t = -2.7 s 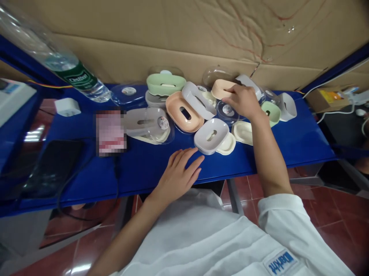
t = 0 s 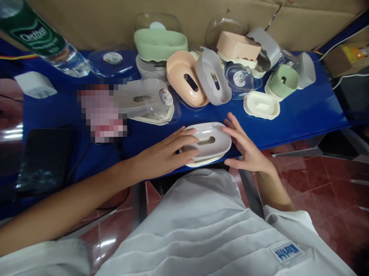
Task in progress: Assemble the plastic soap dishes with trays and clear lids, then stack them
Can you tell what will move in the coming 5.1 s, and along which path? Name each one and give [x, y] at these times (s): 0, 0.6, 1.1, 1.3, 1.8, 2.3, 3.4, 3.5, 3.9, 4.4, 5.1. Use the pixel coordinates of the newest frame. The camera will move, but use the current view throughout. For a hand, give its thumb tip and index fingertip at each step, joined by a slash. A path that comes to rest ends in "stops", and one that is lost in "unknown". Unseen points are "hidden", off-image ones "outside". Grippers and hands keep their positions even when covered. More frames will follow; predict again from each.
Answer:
gray soap dish: [206, 141] [202, 142] [200, 152] [195, 152] [199, 146] [200, 140] [312, 103] [304, 105] stops
cream drip tray: [206, 159] [203, 144] [201, 150] [198, 149] [201, 145] [201, 141] hidden hidden hidden hidden hidden
clear lid with sticker: [162, 101] [162, 101] [162, 101] [157, 102] [208, 133] [204, 137] [316, 101] [308, 103] stops
gray soap dish: [140, 99] [140, 99] [140, 99] [140, 99] [140, 99] [140, 99] [140, 99] [140, 99] [146, 116] [151, 102] [162, 113]
cream drip tray: [153, 117] [153, 117] [153, 117] [153, 117] [153, 117] [153, 117] [153, 117] [153, 117] [153, 117] [153, 117] [191, 128]
cream drip tray: [262, 105] [262, 105] [262, 105] [262, 105] [262, 105] [262, 105] [262, 105] [262, 105] [261, 104] [224, 126] [228, 124]
left hand: [188, 158]/[198, 156] [189, 157]/[194, 156] [190, 168]/[191, 163] [190, 168]/[189, 162] [187, 158]/[188, 157] [184, 154]/[197, 146] [175, 137]/[183, 131] [173, 138]/[183, 132] [149, 136]/[162, 119] [170, 128]/[170, 112] [173, 133]/[184, 115]
right hand: [222, 165]/[219, 129] [214, 157]/[202, 150] [161, 127]/[154, 95] [159, 117]/[151, 88] [230, 137]/[228, 128] [217, 160]/[217, 145] [303, 107]/[325, 101] [292, 113]/[318, 102] [256, 126]/[261, 113] [224, 146]/[215, 139] [200, 145]/[195, 120]

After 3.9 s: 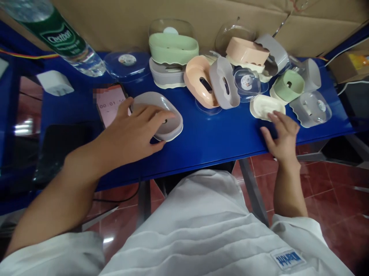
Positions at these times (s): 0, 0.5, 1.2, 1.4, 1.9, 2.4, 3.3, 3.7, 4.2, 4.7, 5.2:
gray soap dish: [157, 116] [163, 103] [173, 113] [182, 119] [196, 118] [196, 122] [193, 129] [193, 129] [195, 135] [198, 136] [198, 137]
cream drip tray: [164, 134] [164, 134] [199, 129] [200, 134] [194, 134] [196, 126] [193, 130] hidden hidden hidden hidden
cream drip tray: [268, 107] [234, 127] [246, 125] stops
gray soap dish: [224, 83] [224, 83] [224, 83] [224, 83] [224, 83] [224, 83] [241, 66] [197, 113] [195, 123] [198, 127] [198, 129]
left hand: [160, 135]/[172, 119] [180, 128]/[181, 112] [183, 133]/[194, 116] [189, 141]/[201, 132] [184, 138]/[190, 113] [181, 133]/[187, 124] [185, 138]/[192, 120] [181, 129]/[185, 113] [189, 142]/[186, 122] [188, 145]/[197, 133] [186, 146]/[195, 135]
right hand: [262, 129]/[267, 117] [230, 147]/[222, 140] [208, 145]/[205, 121] [197, 146]/[193, 121] [214, 135]/[212, 121] [205, 142]/[204, 124] [250, 104]/[251, 96] [237, 117]/[226, 106] [206, 142]/[199, 128] [206, 147]/[199, 135] [206, 150]/[199, 139]

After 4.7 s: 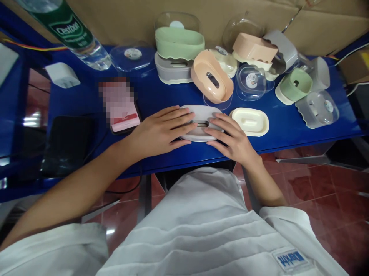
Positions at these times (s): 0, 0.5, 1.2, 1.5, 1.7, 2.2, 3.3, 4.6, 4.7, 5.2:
gray soap dish: [201, 132] [201, 133] [201, 133] [199, 134] [195, 132] [177, 100] [196, 117] [191, 125] [191, 124] [280, 114]
cream drip tray: hidden hidden hidden hidden hidden [179, 103] [197, 119] [194, 127] [195, 127] hidden
gray soap dish: [201, 123] [201, 125] [201, 124] [198, 123] [195, 120] [234, 116] [196, 137] hidden hidden [184, 116]
clear lid with sticker: [251, 81] [251, 81] [251, 81] [251, 81] [251, 81] [251, 81] [257, 84] [199, 119] [199, 119] [287, 112]
left hand: [190, 141]/[199, 129] [189, 142]/[198, 132] [193, 144]/[195, 108] [195, 144]/[190, 105] [194, 142]/[181, 98] [182, 119]/[177, 98] [191, 142]/[184, 91] [185, 142]/[186, 98] [184, 139]/[185, 96] [188, 143]/[197, 128]
right hand: [209, 144]/[202, 131] [208, 146]/[201, 135] [209, 142]/[207, 135] [204, 146]/[200, 129] [202, 143]/[194, 128] [231, 138]/[234, 121] [280, 96]/[271, 84] [202, 157]/[206, 112] [201, 155]/[206, 114] [264, 138]/[299, 111]

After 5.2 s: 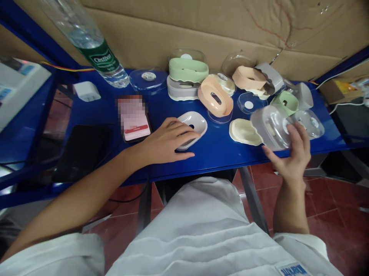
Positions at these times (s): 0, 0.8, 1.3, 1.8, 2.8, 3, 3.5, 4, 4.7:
gray soap dish: [273, 128] [287, 132] stops
cream drip tray: [246, 132] [246, 132] [249, 131] [251, 131] [208, 144] [208, 142] [205, 136] [205, 136] hidden
gray soap dish: [190, 128] [181, 108] stops
clear lid with sticker: [278, 126] [290, 130] stops
peach soap dish: [215, 96] [216, 96] [238, 122] [213, 130] [208, 142] [207, 141] [204, 136] [204, 136] [207, 137]
clear lid with sticker: [220, 115] [220, 115] [220, 115] [220, 115] [220, 115] [220, 115] [223, 109] [236, 120] [207, 135]
left hand: [193, 152]/[200, 138] [180, 127]/[190, 122] [192, 140]/[200, 120] [193, 145]/[202, 133] [193, 157]/[202, 144] [194, 157]/[208, 144] [192, 149]/[198, 143] [193, 149]/[199, 144] [193, 149]/[202, 123]
right hand: [260, 149]/[288, 126] [221, 121]/[222, 109] [264, 115]/[251, 117] [246, 135]/[247, 126] [219, 157]/[214, 143] [219, 155]/[213, 145] [223, 127]/[221, 125] [249, 133]/[256, 119] [224, 149]/[218, 134]

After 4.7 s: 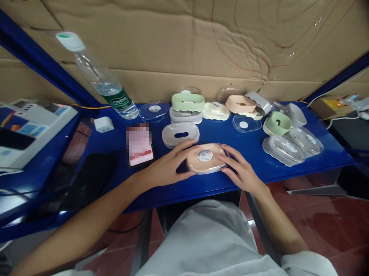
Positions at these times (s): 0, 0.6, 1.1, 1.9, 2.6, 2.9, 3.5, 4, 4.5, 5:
gray soap dish: [180, 135] [180, 135] [180, 135] [187, 142] [185, 133] [181, 133] stops
peach soap dish: [206, 159] [206, 157] [227, 152] [244, 136] stops
clear lid with sticker: [206, 156] [206, 154] [227, 149] [247, 133] stops
green soap dish with cream tray: [188, 102] [188, 102] [188, 102] [188, 104] [212, 161] [201, 157] [200, 154] stops
left hand: [193, 171]/[201, 146] [194, 171]/[199, 148] [189, 158]/[195, 147] [185, 153]/[188, 152] [179, 147]/[188, 133] [185, 159]/[193, 145] [194, 174]/[196, 159] [192, 174]/[194, 160] [193, 172]/[195, 163] [191, 171]/[197, 164]
right hand: [223, 171]/[215, 156] [221, 166]/[214, 150] [233, 164]/[236, 148] [193, 115]/[192, 107] [222, 176]/[217, 170] [214, 170]/[209, 166] [222, 140]/[217, 137] [225, 137]/[219, 135] [205, 116]/[200, 113] [198, 102]/[195, 86]

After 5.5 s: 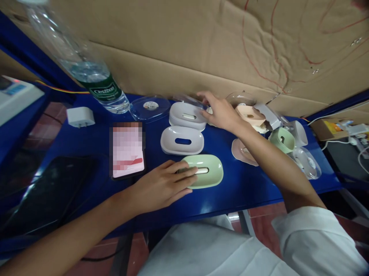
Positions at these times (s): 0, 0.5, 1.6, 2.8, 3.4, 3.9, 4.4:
green soap dish with cream tray: [201, 171] [200, 171] [203, 177] [204, 175] [205, 175] [210, 167] [220, 146]
clear lid with sticker: [193, 100] [187, 103] [203, 174] [204, 173] [205, 173] [211, 165] [223, 143]
left hand: [191, 188]/[197, 180] [189, 188]/[195, 181] [189, 187]/[196, 162] [189, 189]/[198, 164] [192, 187]/[199, 163] [189, 181]/[193, 161] [173, 155]/[177, 150]
right hand: [197, 112]/[195, 96] [187, 113]/[190, 103] [205, 196]/[201, 166] [208, 195]/[203, 168] [208, 193]/[204, 168] [213, 185]/[210, 160] [220, 149]/[211, 130]

